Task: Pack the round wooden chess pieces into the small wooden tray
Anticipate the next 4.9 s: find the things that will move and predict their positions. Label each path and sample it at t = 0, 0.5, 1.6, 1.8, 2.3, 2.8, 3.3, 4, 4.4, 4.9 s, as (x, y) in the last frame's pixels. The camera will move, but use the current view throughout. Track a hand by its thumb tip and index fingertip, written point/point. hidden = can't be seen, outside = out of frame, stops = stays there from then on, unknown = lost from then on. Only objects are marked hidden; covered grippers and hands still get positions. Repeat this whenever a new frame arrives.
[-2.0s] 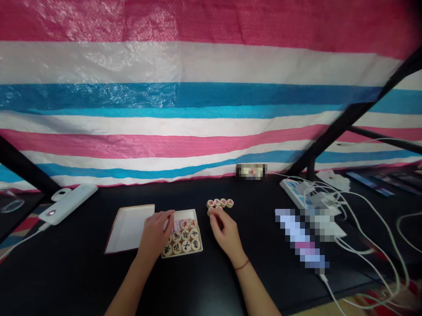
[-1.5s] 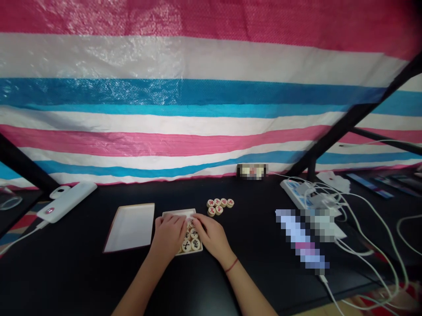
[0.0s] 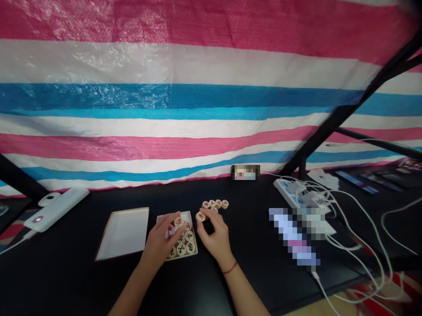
round wooden chess piece, red character: (200, 216) (226, 210) (220, 213) (220, 213) hidden hidden hidden hidden hidden hidden
round wooden chess piece, red character: (178, 222) (171, 222) (186, 231) (188, 230) (224, 212) stops
left hand: (180, 225)/(180, 214) (173, 223)/(176, 214) (183, 233)/(188, 225) (186, 234)/(190, 223) (175, 224)/(176, 212) (175, 223)/(176, 212) (174, 223)/(176, 213) (170, 226)/(178, 222) (187, 225)/(190, 223) (187, 225)/(192, 219)
right hand: (202, 221)/(199, 211) (227, 212)/(227, 210) (185, 236)/(185, 229) (190, 231)/(187, 225) (224, 214)/(224, 210) (222, 215)/(222, 209) (221, 214)/(221, 209) (194, 221)/(187, 222) (193, 220)/(186, 224) (194, 220)/(186, 219)

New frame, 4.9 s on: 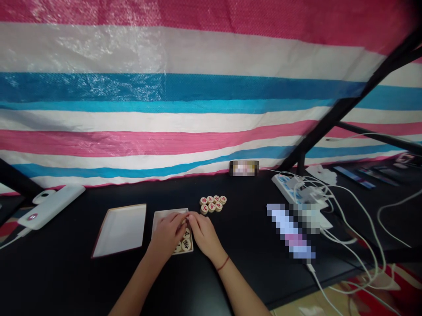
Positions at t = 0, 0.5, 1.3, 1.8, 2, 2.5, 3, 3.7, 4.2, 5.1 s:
round wooden chess piece, red character: (185, 222) (185, 223) (230, 208) (226, 208) (225, 208) (225, 209) (225, 209) hidden hidden hidden
round wooden chess piece, red character: hidden (180, 221) (167, 215) (170, 216) (174, 221) (184, 224) (233, 207) (226, 207) stops
left hand: (184, 221)/(189, 215) (181, 221)/(186, 217) (170, 218)/(171, 207) (172, 220)/(173, 210) (177, 224)/(177, 215) (181, 230)/(187, 220) (172, 223)/(175, 210) (173, 223)/(178, 215) (162, 217)/(167, 211) (153, 218)/(155, 213)
right hand: (191, 216)/(183, 216) (184, 228)/(181, 219) (229, 210)/(230, 206) (226, 210)/(229, 205) (219, 210)/(217, 206) (185, 229)/(184, 222) (231, 209)/(234, 203) (225, 210)/(227, 204) (230, 208)/(229, 204) (187, 220)/(185, 227)

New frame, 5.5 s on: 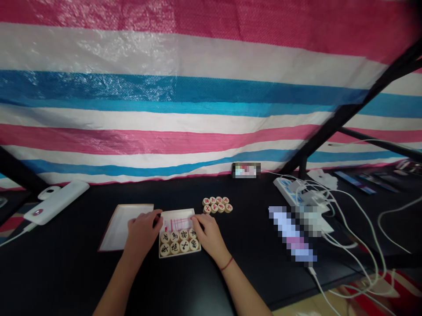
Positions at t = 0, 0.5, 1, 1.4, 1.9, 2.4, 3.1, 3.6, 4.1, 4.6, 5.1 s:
round wooden chess piece, black character: (166, 237) (166, 237) (167, 235) (169, 234) (180, 225) (183, 224) (206, 217) (206, 218) (206, 218) hidden hidden
round wooden chess piece, black character: hidden hidden hidden hidden (175, 226) (179, 222) (169, 215) (188, 230) (217, 212) (209, 217) (209, 216)
left hand: (159, 218)/(161, 212) (164, 219)/(167, 217) (169, 227)/(170, 232) (171, 233)/(173, 233) (183, 225)/(183, 223) (184, 221)/(183, 221) (175, 217)/(175, 208) (184, 234)/(195, 218) (180, 225)/(185, 214) (179, 225)/(184, 221) (180, 225)/(185, 223)
right hand: (194, 218)/(189, 224) (199, 218)/(191, 217) (198, 219)/(189, 217) (198, 219)/(189, 217) (186, 231)/(182, 221) (186, 228)/(182, 222) (211, 214)/(210, 217) (188, 233)/(189, 227) (218, 216)/(219, 210) (209, 221)/(208, 214) (208, 220)/(210, 214)

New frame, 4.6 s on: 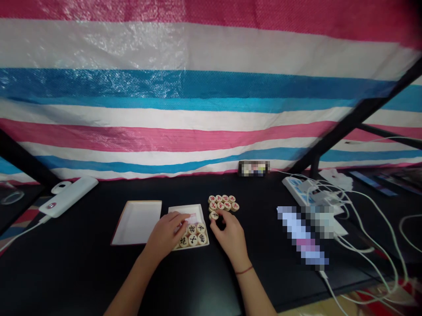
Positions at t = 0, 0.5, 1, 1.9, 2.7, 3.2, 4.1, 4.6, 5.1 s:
round wooden chess piece, black character: (183, 230) (183, 230) (183, 230) hidden (197, 224) (198, 222) (224, 214) stops
round wooden chess piece, black character: hidden hidden hidden hidden (192, 223) (190, 221) (184, 215) (199, 223) (200, 224)
left hand: (186, 221)/(191, 218) (186, 222)/(191, 220) (179, 220)/(183, 221) (184, 227)/(185, 230) (195, 226)/(198, 219) (194, 225)/(196, 215) (185, 219)/(187, 210) (193, 229)/(200, 215) (196, 230)/(202, 213)
right hand: (215, 219)/(214, 212) (214, 217)/(216, 212) (208, 219)/(204, 213) (201, 220)/(197, 216) (198, 228)/(195, 218) (198, 227)/(196, 216) (225, 217)/(224, 212) (202, 225)/(200, 222) (199, 228)/(198, 219)

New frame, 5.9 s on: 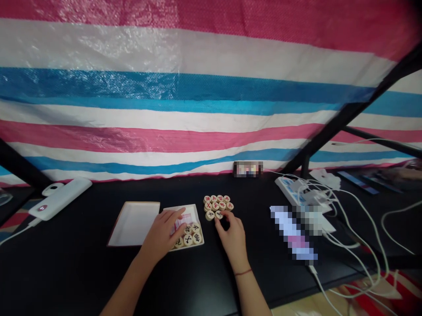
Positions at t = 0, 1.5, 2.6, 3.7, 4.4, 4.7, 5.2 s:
round wooden chess piece, black character: hidden hidden hidden (194, 228) (224, 216) stops
round wooden chess piece, black character: hidden hidden hidden (188, 223) (183, 217) (195, 229) (234, 215)
left hand: (182, 224)/(186, 210) (187, 226)/(192, 222) (184, 226)/(188, 224) (189, 226)/(193, 216) (183, 222)/(187, 210) (193, 233)/(201, 218) (192, 233)/(194, 220)
right hand: (219, 218)/(219, 213) (192, 223)/(187, 217) (191, 223)/(188, 218) (194, 230)/(191, 221) (226, 216)/(225, 216) (198, 233)/(198, 227) (231, 216)/(234, 210)

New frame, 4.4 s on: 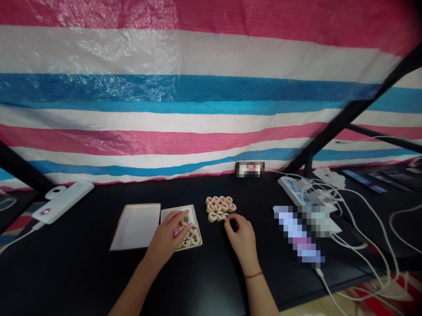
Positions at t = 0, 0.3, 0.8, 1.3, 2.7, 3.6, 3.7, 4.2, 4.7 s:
round wooden chess piece, black character: (185, 219) (198, 232) (237, 216) (228, 215) stops
round wooden chess piece, black character: hidden hidden (194, 230) (194, 230) (197, 224) (234, 217) hidden hidden hidden
round wooden chess piece, black character: hidden hidden hidden hidden hidden (195, 226) (197, 230) (237, 214) (234, 215)
left hand: (185, 224)/(190, 212) (196, 236)/(204, 220) (195, 235)/(197, 222) (194, 233)/(197, 225) (196, 227)/(197, 225) (196, 230)/(198, 220) (199, 233)/(200, 223) (194, 235)/(194, 219) (193, 247)/(195, 228)
right hand: (229, 218)/(228, 217) (201, 235)/(201, 229) (234, 218)/(237, 212) (228, 220)/(229, 213) (197, 240)/(195, 221) (236, 218)/(238, 215) (226, 224)/(225, 219) (236, 214)/(235, 208) (234, 218)/(235, 212)

